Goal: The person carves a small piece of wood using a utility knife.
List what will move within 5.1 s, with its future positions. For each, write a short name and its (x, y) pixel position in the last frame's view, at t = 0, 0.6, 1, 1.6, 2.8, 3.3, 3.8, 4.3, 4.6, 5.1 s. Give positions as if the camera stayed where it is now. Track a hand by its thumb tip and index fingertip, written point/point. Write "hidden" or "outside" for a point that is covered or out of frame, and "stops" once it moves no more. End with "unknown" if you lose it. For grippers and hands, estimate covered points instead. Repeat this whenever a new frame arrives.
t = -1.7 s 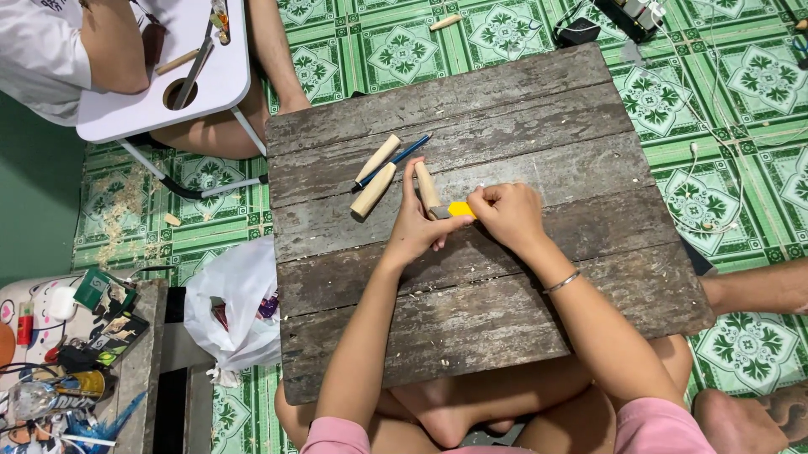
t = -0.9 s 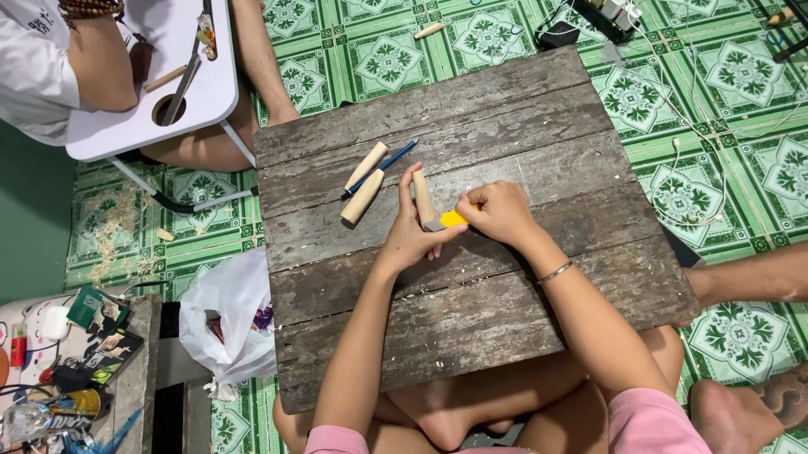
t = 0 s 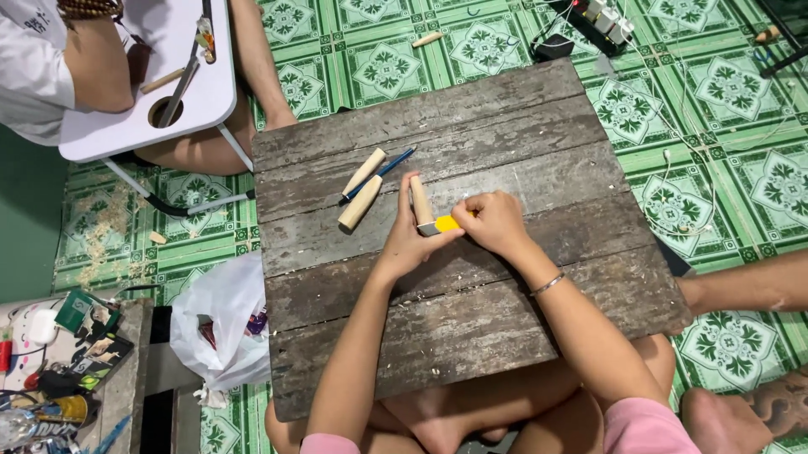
left hand: (461, 234)/(415, 167) (461, 234)/(422, 173) (462, 235)/(424, 172) (465, 236)/(423, 170) (465, 236)/(426, 170) (464, 237)/(427, 171) (461, 233)/(424, 168) (460, 231)/(425, 171) (460, 230)/(431, 174) (454, 227)/(415, 174)
right hand: (457, 207)/(471, 225) (454, 210)/(464, 224) (454, 209)/(466, 226) (455, 208)/(471, 225) (452, 209)/(466, 222) (451, 212)/(465, 225) (451, 204)/(461, 221) stops

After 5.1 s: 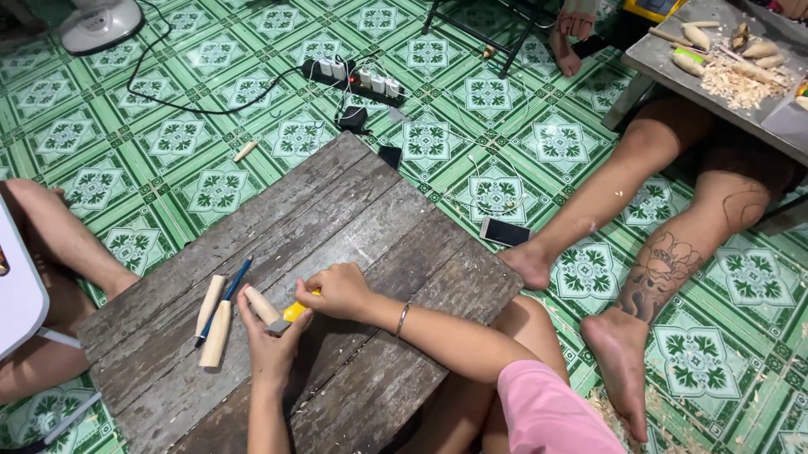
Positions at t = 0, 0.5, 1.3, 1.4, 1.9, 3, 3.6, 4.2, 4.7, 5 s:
yellow utility knife: (297, 310) (294, 300) (308, 310) (309, 308) stops
left hand: (308, 312)/(252, 285) (305, 308)/(249, 285) (318, 315)/(266, 282) (319, 312)/(256, 278) (320, 308)/(246, 280) (326, 313)/(253, 282) (324, 312)/(255, 281) (320, 313)/(249, 283) (319, 314)/(249, 284) (314, 321)/(249, 286)
right hand: (299, 283)/(317, 300) (302, 276)/(317, 298) (304, 288)/(322, 299) (303, 286)/(320, 294) (310, 275)/(328, 288) (306, 284)/(332, 295) (310, 286)/(335, 294) (315, 276)/(338, 291) stops

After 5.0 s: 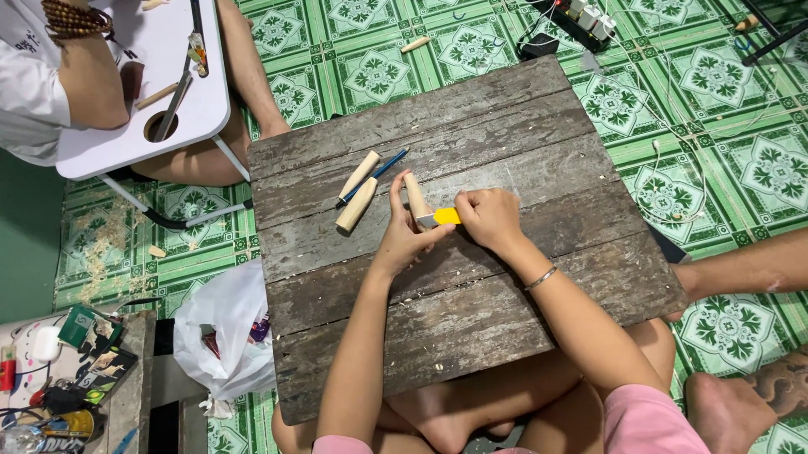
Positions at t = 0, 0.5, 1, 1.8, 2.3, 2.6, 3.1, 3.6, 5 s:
yellow utility knife: (448, 216) (446, 222) (451, 219) (454, 219) (450, 222) (450, 220) (446, 219) (497, 174) (451, 220)
small tapered wooden piece: (418, 201) (422, 204) (424, 204) (425, 204) (425, 203) (425, 204) (418, 201) (437, 211) (425, 206)
left hand: (452, 233)/(406, 173) (461, 233)/(411, 165) (467, 231)/(425, 176) (470, 225)/(418, 166) (470, 224)/(414, 161) (467, 222)/(415, 167) (465, 215)/(417, 172) (477, 238)/(428, 176) (462, 216)/(411, 172)
right hand: (459, 194)/(473, 221) (456, 198)/(471, 222) (466, 191)/(475, 218) (461, 194)/(479, 217) (456, 198)/(472, 219) (455, 196)/(473, 220) (461, 194)/(470, 218) (507, 158)/(505, 186) (461, 196)/(468, 216)

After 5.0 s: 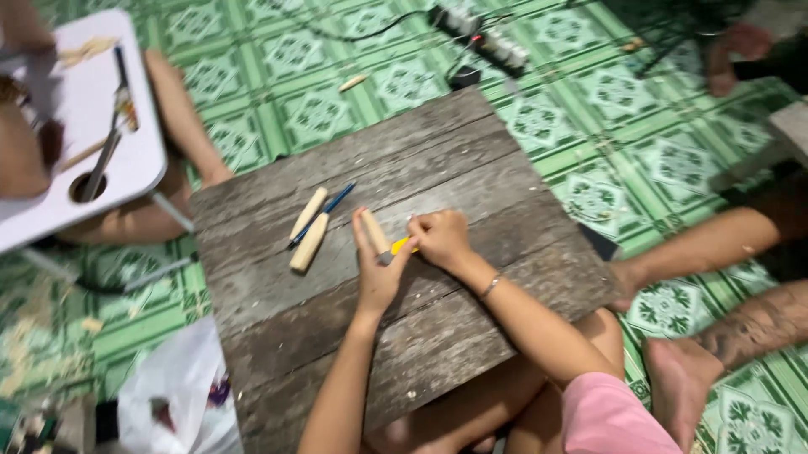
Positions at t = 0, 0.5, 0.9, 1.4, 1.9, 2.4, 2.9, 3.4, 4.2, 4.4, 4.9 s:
right hand: (410, 221)/(420, 238) (408, 219)/(418, 234) (410, 218)/(418, 236) (407, 220)/(419, 238) (404, 221)/(418, 239) (404, 223)/(418, 240) (403, 226)/(419, 242) (394, 227)/(411, 245) (404, 216)/(414, 244) stops

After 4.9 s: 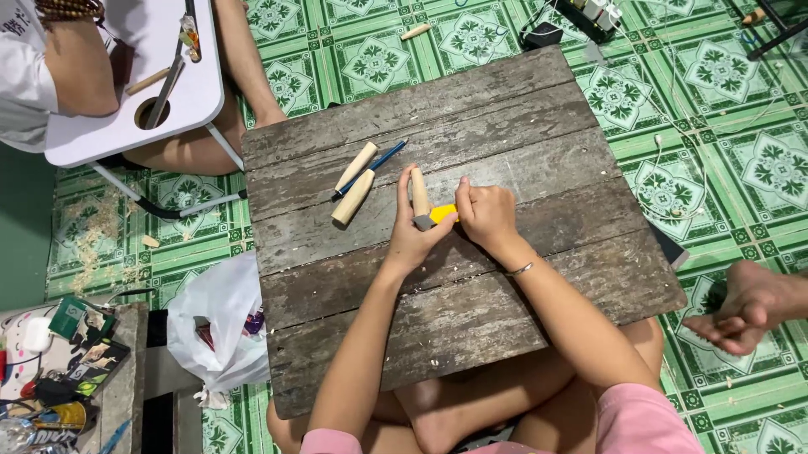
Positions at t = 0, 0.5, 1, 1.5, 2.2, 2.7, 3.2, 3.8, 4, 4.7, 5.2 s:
small tapered wooden piece: (420, 195) (416, 196) (420, 209) (425, 209) (429, 199) (421, 203) (416, 200) (416, 200) (415, 202) (402, 196) (392, 195)
left hand: (460, 213)/(414, 160) (450, 215)/(405, 175) (452, 221)/(413, 178) (456, 220)/(415, 176) (470, 233)/(417, 178) (460, 221)/(411, 168) (454, 224)/(409, 171) (455, 215)/(406, 166) (455, 212)/(402, 167) (438, 212)/(396, 169) (430, 202)/(383, 170)
right hand: (463, 181)/(471, 217) (451, 199)/(458, 213) (464, 190)/(469, 218) (462, 183)/(463, 199) (462, 197)/(472, 216) (468, 187)/(475, 217) (452, 196)/(468, 222) (460, 191)/(478, 222) (458, 192)/(470, 221) (436, 231)/(432, 213) (426, 230)/(427, 209)

